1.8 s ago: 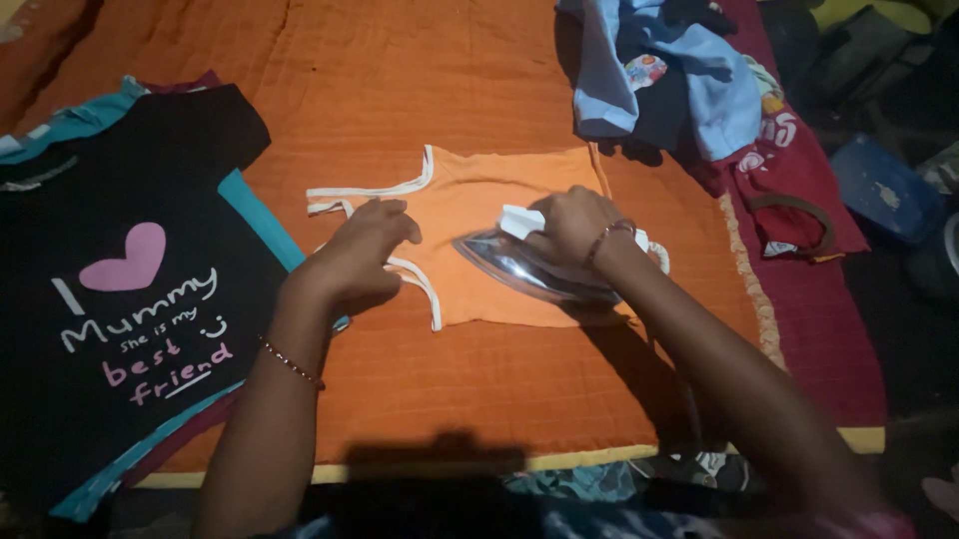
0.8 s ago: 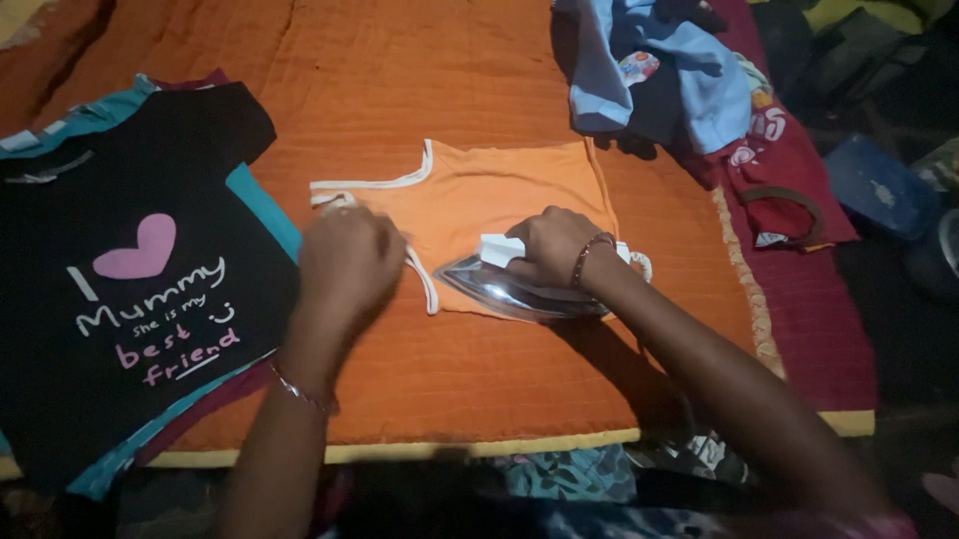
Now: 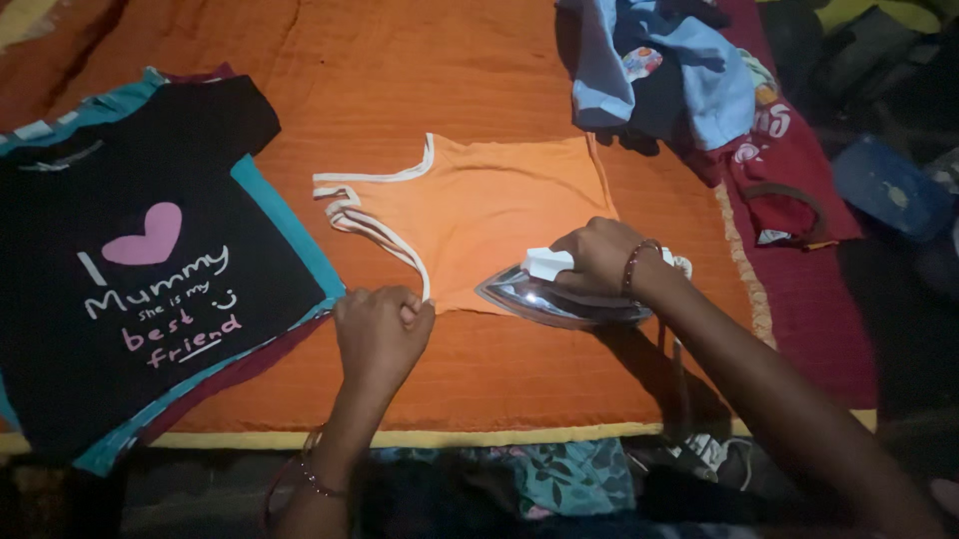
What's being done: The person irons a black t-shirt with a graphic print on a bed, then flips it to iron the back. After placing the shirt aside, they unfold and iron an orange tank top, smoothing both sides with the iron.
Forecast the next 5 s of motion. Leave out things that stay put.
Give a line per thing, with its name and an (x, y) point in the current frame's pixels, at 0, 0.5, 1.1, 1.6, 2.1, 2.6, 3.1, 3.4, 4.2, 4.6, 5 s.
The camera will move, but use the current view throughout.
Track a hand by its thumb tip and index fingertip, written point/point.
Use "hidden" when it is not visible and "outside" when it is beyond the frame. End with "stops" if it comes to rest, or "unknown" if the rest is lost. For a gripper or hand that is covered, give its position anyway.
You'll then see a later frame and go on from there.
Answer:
white and chrome clothes iron: (566, 290) (525, 301) (575, 299) (535, 304) (624, 286) (688, 273) (728, 250) (733, 243) stops
left hand: (427, 304)/(415, 318) (427, 312)/(424, 303) (421, 313)/(423, 302) (436, 316)/(427, 300) (425, 307)/(425, 300) (433, 304)/(422, 305) (434, 305)/(426, 306) (440, 305)/(431, 303) (441, 303)/(431, 306) stops
right hand: (558, 280)/(555, 255) (516, 289)/(513, 266) (568, 286)/(568, 262) (529, 297)/(527, 276) (614, 264)/(622, 249) (671, 237)/(702, 235) (685, 231)/(722, 206) (640, 287)/(651, 287) (670, 278)/(667, 269) (661, 290)/(655, 285) (659, 290)/(653, 289)

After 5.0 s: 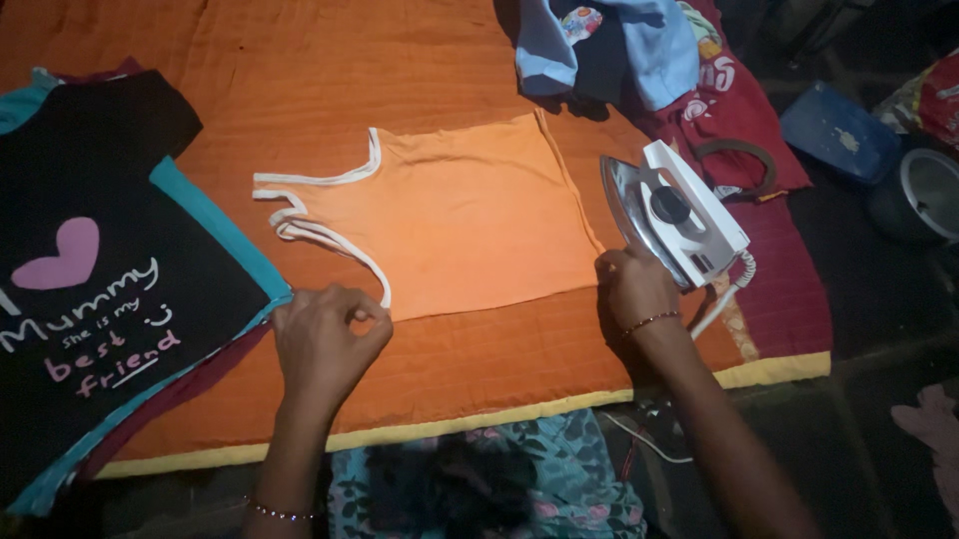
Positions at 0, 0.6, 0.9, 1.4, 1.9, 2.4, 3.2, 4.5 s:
white and chrome clothes iron: (674, 216) (656, 229) (649, 207) (476, 244) (469, 239) (436, 245) (411, 242) (352, 246)
orange tank top with white trim: (445, 217) (433, 229) (433, 229) (433, 229) (433, 229) (433, 229) (422, 227) (422, 233)
left hand: (382, 315)/(370, 311) (397, 316)/(391, 279) (419, 282)/(402, 226) (383, 261)/(351, 205) (358, 247)/(335, 202) (334, 246)/(319, 202) (265, 229)/(276, 219) (237, 252)/(235, 238)
right hand: (610, 269)/(604, 269) (640, 193)/(684, 194) (637, 168)/(684, 177) (451, 218)/(482, 213) (443, 230)/(467, 206) (398, 245)/(440, 221) (380, 242)/(407, 216) (330, 253)/(358, 218)

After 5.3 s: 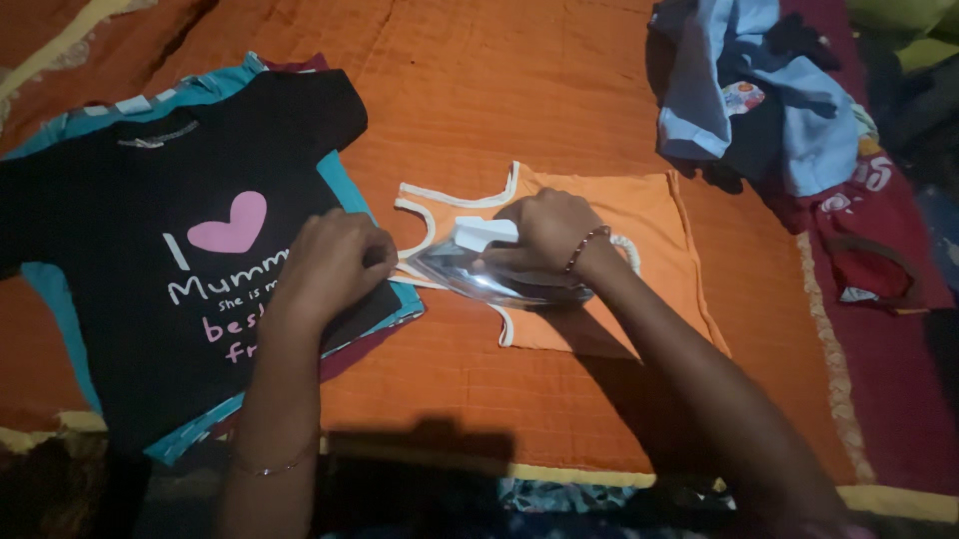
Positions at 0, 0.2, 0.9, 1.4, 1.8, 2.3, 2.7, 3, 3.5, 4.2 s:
white and chrome clothes iron: (499, 265) (479, 258) (557, 261) (508, 251) (523, 251) (495, 239) (478, 234) (520, 253) (470, 230) (495, 237)
left hand: (385, 263)/(384, 259) (382, 265)/(382, 260) (389, 240)/(382, 233) (392, 194)/(396, 189) (401, 185)/(384, 187) (395, 193)/(385, 191) (388, 191)/(380, 191) stops
right hand: (479, 270)/(501, 229) (456, 265)/(484, 226) (527, 257)/(563, 222) (478, 243)/(518, 217) (490, 240)/(536, 229) (466, 225)/(504, 205) (451, 218)/(487, 199) (488, 241)/(538, 232) (438, 212)/(477, 192) (498, 246)/(513, 194)

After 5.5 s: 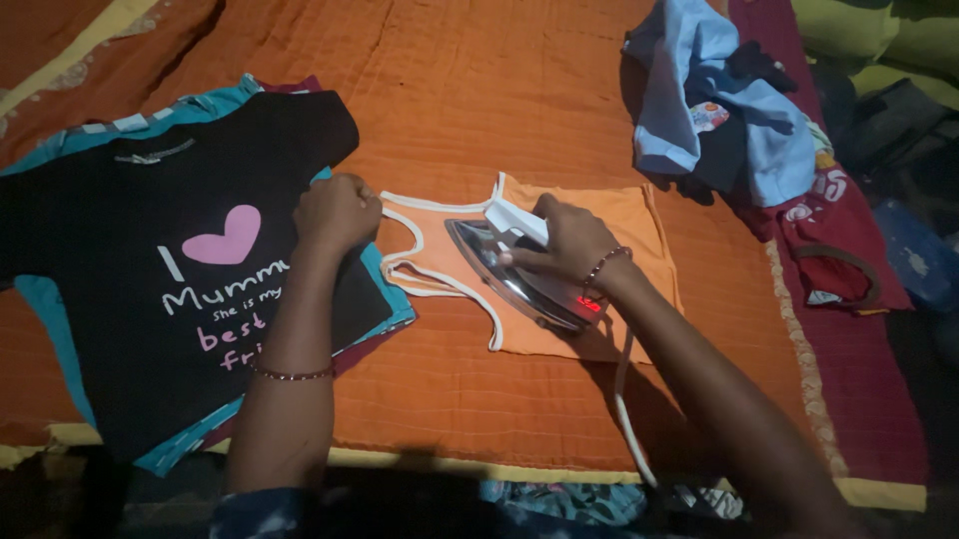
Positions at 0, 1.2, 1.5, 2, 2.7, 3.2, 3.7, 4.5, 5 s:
white and chrome clothes iron: (524, 266) (516, 278) (499, 270) (524, 277) (467, 274) (462, 279) (462, 280) (458, 283) (509, 282)
left hand: (368, 203)/(368, 199) (396, 243)/(393, 233) (377, 269)/(378, 269) (369, 279)/(369, 276) (364, 283)/(362, 276) (357, 275)/(351, 255) stops
right hand: (507, 260)/(543, 223) (490, 265)/(517, 248) (474, 258)/(502, 239) (505, 268)/(525, 248) (443, 266)/(468, 243) (435, 274)/(460, 244) (439, 276)/(468, 252) (426, 273)/(462, 260) (480, 267)/(517, 261)

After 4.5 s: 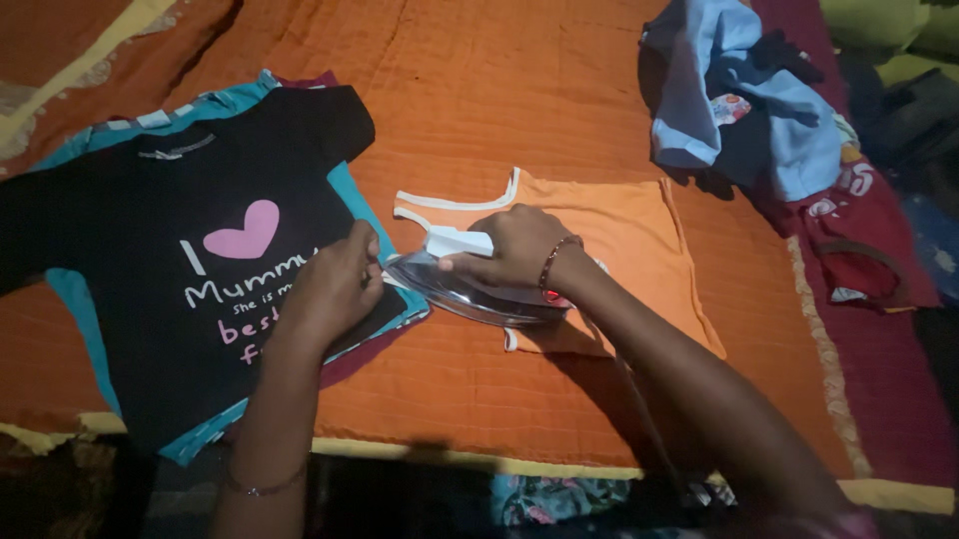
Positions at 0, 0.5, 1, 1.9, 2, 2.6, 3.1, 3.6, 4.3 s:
white and chrome clothes iron: (475, 280) (525, 279) (542, 280) (476, 244) (507, 251) (595, 270) (640, 285) (638, 324) (642, 340)
left hand: (375, 267)/(368, 246) (375, 272)/(370, 252) (376, 282)/(399, 273) (377, 287)/(396, 272) (379, 285)/(396, 271) (519, 268)/(512, 227) (516, 288)/(503, 235) (499, 281)/(503, 239) (515, 350)/(500, 344)
right hand: (444, 270)/(479, 257) (497, 264)/(534, 259) (514, 258)/(552, 247) (441, 217)/(489, 213) (473, 222)/(516, 220) (567, 242)/(607, 249) (617, 245)/(656, 253) (623, 321)/(634, 296) (627, 343)/(632, 311)

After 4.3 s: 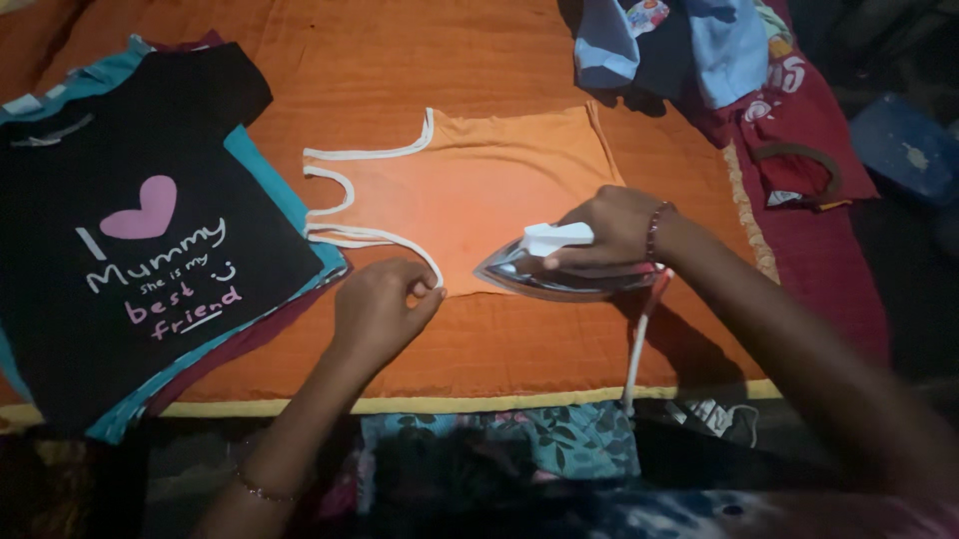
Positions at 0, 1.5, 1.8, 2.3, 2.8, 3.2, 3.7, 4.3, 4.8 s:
white and chrome clothes iron: (569, 264) (625, 244) (612, 243) (525, 299) (598, 286) (576, 285) (581, 329) (557, 326) (556, 336)
left hand: (444, 290)/(429, 287) (483, 255)/(466, 213) (481, 244)/(475, 196) (429, 203)/(427, 175) (429, 207)/(427, 177) stops
right hand: (553, 268)/(559, 238) (605, 224)/(626, 213) (588, 224)/(612, 214) (517, 314)/(517, 271) (591, 295)/(595, 259) (561, 291)/(570, 260) (561, 340)/(573, 306) (536, 338)/(545, 295) (524, 331)/(556, 310)

